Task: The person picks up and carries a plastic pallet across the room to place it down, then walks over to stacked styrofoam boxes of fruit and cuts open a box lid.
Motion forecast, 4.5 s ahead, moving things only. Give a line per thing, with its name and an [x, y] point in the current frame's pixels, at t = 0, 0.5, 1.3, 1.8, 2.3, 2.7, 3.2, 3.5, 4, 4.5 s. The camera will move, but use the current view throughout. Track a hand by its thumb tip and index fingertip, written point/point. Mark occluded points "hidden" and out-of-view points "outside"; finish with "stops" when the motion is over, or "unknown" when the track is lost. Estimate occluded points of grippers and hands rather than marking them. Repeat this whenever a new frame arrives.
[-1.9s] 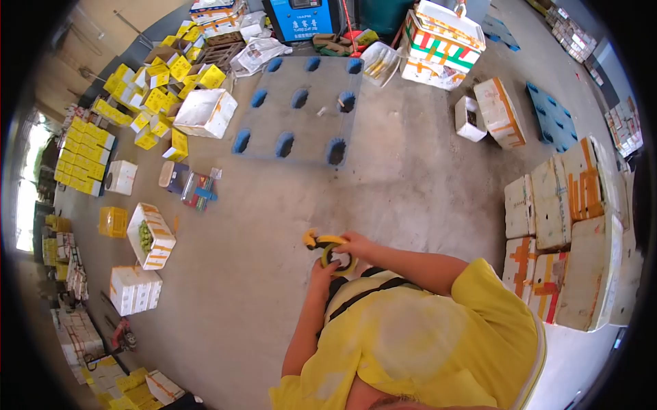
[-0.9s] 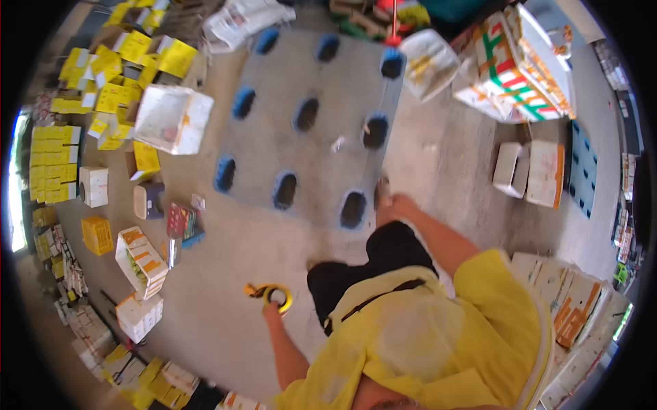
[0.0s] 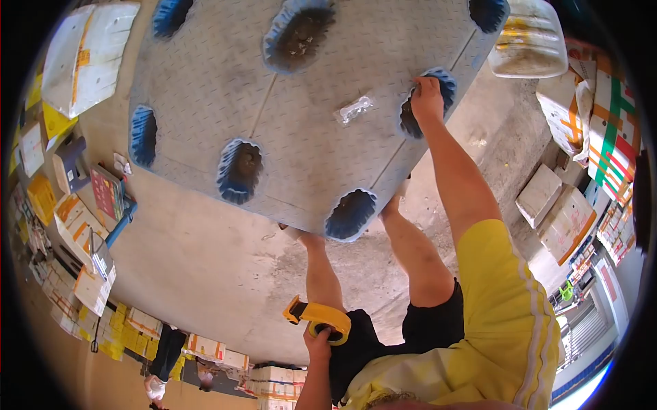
blue-gray plastic pallet: [293, 72] [293, 72] [293, 72] [293, 72] [290, 73] [282, 92] [262, 215] [252, 289] [285, 355] [286, 375]
yellow tape dispenser: [322, 320] [319, 315] [302, 323] [278, 328] [281, 336] [305, 340] [264, 375] [239, 377] [221, 384] [234, 391]
small curved knife: [418, 90] [411, 113] [390, 201] [375, 247] [374, 243] [388, 287] [401, 378] [390, 400] outside outside
crumpled clear plastic wrapper: [354, 109] [344, 118] hidden hidden hidden hidden hidden hidden hidden hidden
left hand: [328, 328]/[324, 320] [323, 324]/[320, 318] [306, 332]/[301, 320] [283, 337]/[283, 332] [286, 341]/[283, 334] [309, 347]/[309, 340] [270, 381]/[267, 373] [243, 382]/[242, 376] [226, 388]/[225, 382] [235, 391]/[243, 394]
right hand: [419, 89]/[416, 80] [356, 119]/[349, 113] [62, 164]/[71, 149] [325, 256]/[326, 248] [337, 233]/[339, 231] [337, 287]/[341, 279] [348, 377]/[352, 370] [336, 393]/[342, 389] outside/[347, 409] outside

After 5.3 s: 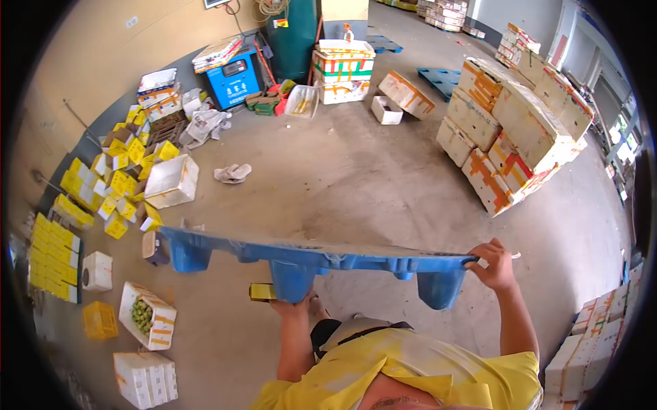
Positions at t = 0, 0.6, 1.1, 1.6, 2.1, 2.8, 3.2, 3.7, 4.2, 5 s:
blue-gray plastic pallet: [318, 258] [313, 262] [310, 237] [302, 244] [278, 310] [228, 396] outside outside outside outside
yellow tape dispenser: [263, 292] [255, 306] [252, 275] [268, 297] [258, 368] outside outside outside hidden hidden
small curved knife: [514, 256] [471, 272] hidden hidden hidden hidden hidden hidden hidden hidden
left hand: [269, 284]/[282, 267] [260, 298]/[273, 282] [259, 265]/[268, 249] [267, 285]/[268, 277] [253, 363]/[247, 352] outside outside outside unknown
right hand: [470, 266]/[474, 255] [475, 236]/[465, 238] [468, 202]/[462, 210] [470, 190]/[470, 192] [462, 246]/[457, 246] [302, 349]/[313, 336] [197, 382]/[212, 374] [159, 409]/[171, 409] outside unknown

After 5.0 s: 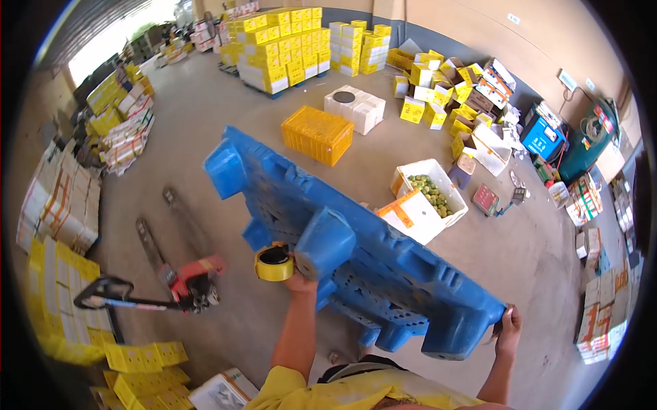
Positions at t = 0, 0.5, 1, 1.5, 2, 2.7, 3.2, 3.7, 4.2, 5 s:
blue-gray plastic pallet: [354, 251] [302, 185] [246, 136] [216, 99] [205, 83] [204, 66] [208, 60] [209, 51] [203, 42] [206, 42]
yellow tape dispenser: [274, 262] [245, 198] [211, 151] [196, 115] [192, 94] [191, 76] [199, 66] [201, 55] [202, 48] [211, 44]
small curved knife: [491, 338] [429, 285] [305, 207] hidden hidden [211, 71] hidden hidden hidden hidden
left hand: [282, 255]/[290, 252] [255, 189]/[256, 188] [216, 148]/[221, 145] [199, 113]/[205, 108] [193, 93]/[200, 88] [194, 75]/[197, 72] [201, 65]/[202, 64] [204, 54]/[203, 53] [205, 47]/[204, 46] [212, 44]/[214, 42]
right hand: [511, 306]/[500, 311] [445, 251]/[440, 253] [323, 175]/[323, 178] [258, 101]/[269, 104] [232, 75]/[236, 79] [220, 59]/[221, 62] [206, 59]/[208, 61] [202, 44]/[205, 46] [192, 31]/[195, 32] [192, 26]/[196, 24]

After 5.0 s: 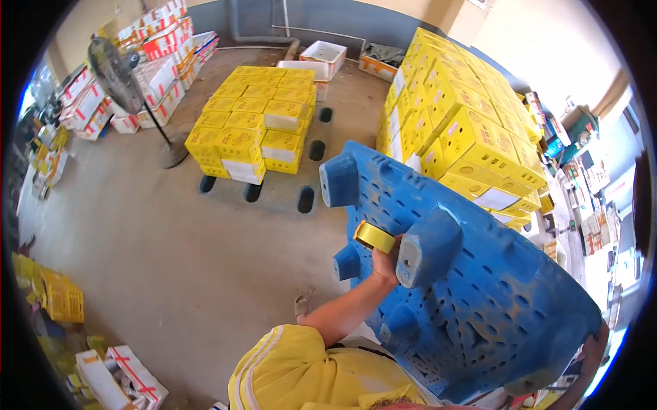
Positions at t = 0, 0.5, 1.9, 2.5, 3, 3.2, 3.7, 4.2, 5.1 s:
blue-gray plastic pallet: [457, 282] [457, 272] [390, 152] [379, 103] [386, 70] [389, 64] [382, 46] [376, 31] [371, 15]
yellow tape dispenser: [375, 237] [364, 213] [346, 126] [341, 89] [354, 60] [355, 55] [354, 41] [349, 26] [349, 12]
small curved knife: hidden hidden hidden hidden [394, 127] [398, 111] hidden hidden hidden
left hand: [383, 234]/[407, 231] [372, 209]/[389, 203] [350, 125]/[366, 129] [347, 88]/[358, 86] [358, 58]/[365, 61] [362, 54]/[368, 54] [358, 40]/[364, 40] [353, 25]/[357, 26] [352, 12]/[356, 14]
right hand: [589, 334]/[597, 317] [585, 322]/[597, 306] [418, 289]/[428, 287] [392, 191]/[400, 186] [401, 120]/[404, 117] [406, 106]/[407, 104] [398, 75]/[398, 73] [390, 51]/[392, 50] [381, 20]/[382, 21]

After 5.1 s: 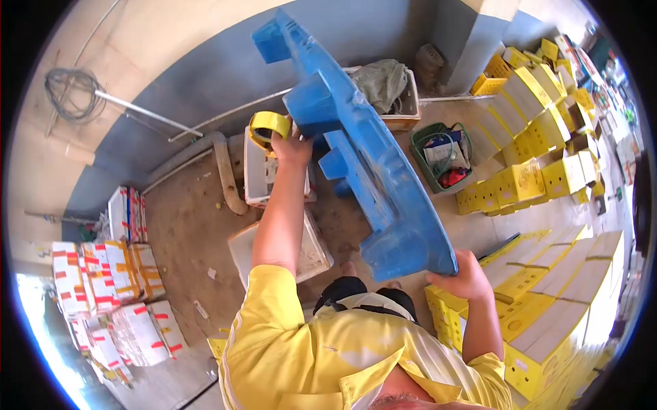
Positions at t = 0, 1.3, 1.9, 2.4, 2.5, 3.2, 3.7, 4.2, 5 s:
blue-gray plastic pallet: [359, 154] [239, 271] [235, 235] [245, 234] [247, 236] [246, 258] [261, 244] [268, 254] [277, 219]
yellow tape dispenser: [268, 130] [326, 365] [359, 360] [364, 348] [367, 348] [376, 345] [372, 350] [375, 346] [282, 324]
small curved knife: hidden [263, 306] [255, 298] [267, 303] [265, 302] [261, 296] [286, 300] [302, 304] hidden
left hand: [278, 126]/[291, 116] [330, 362]/[332, 354] [361, 360]/[362, 351] [367, 350]/[373, 345] [368, 349]/[375, 344] [378, 345]/[386, 342] [375, 352]/[382, 351] [378, 346]/[385, 345] [283, 320]/[284, 308]
right hand: [436, 277]/[438, 266] [213, 304]/[222, 301] [209, 301]/[216, 296] [225, 301]/[232, 295] [226, 300]/[233, 294] [230, 302]/[235, 299] [249, 302]/[256, 296] [270, 305]/[277, 302] [287, 316]/[297, 310]

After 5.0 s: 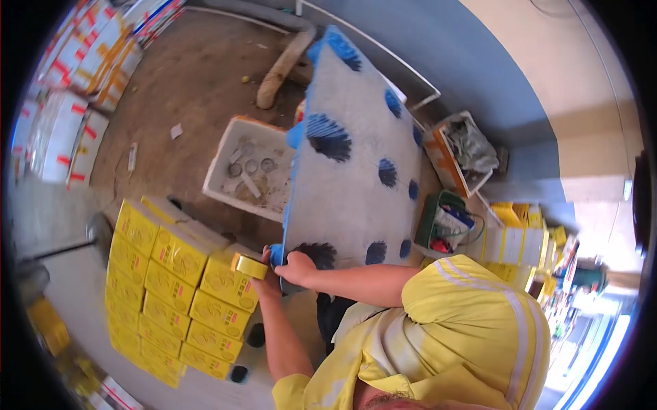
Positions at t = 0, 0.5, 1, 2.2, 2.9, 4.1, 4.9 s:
blue-gray plastic pallet: [354, 169] [418, 173] [538, 178] [526, 215] [522, 208] [534, 197] [533, 181]
yellow tape dispenser: [249, 266] [301, 235] [479, 219] [515, 149] [505, 161] [499, 145] [517, 164]
left hand: [255, 265]/[263, 251] [314, 236]/[331, 227] [487, 231]/[489, 229] [517, 165]/[514, 165] [505, 193]/[511, 175] [505, 159]/[494, 152] [518, 161]/[516, 165]
right hand: [279, 270]/[290, 269] [373, 257]/[375, 254] [546, 245]/[540, 249] [516, 323]/[510, 318] [539, 302]/[532, 297] [557, 275]/[550, 273] [557, 257]/[552, 254]

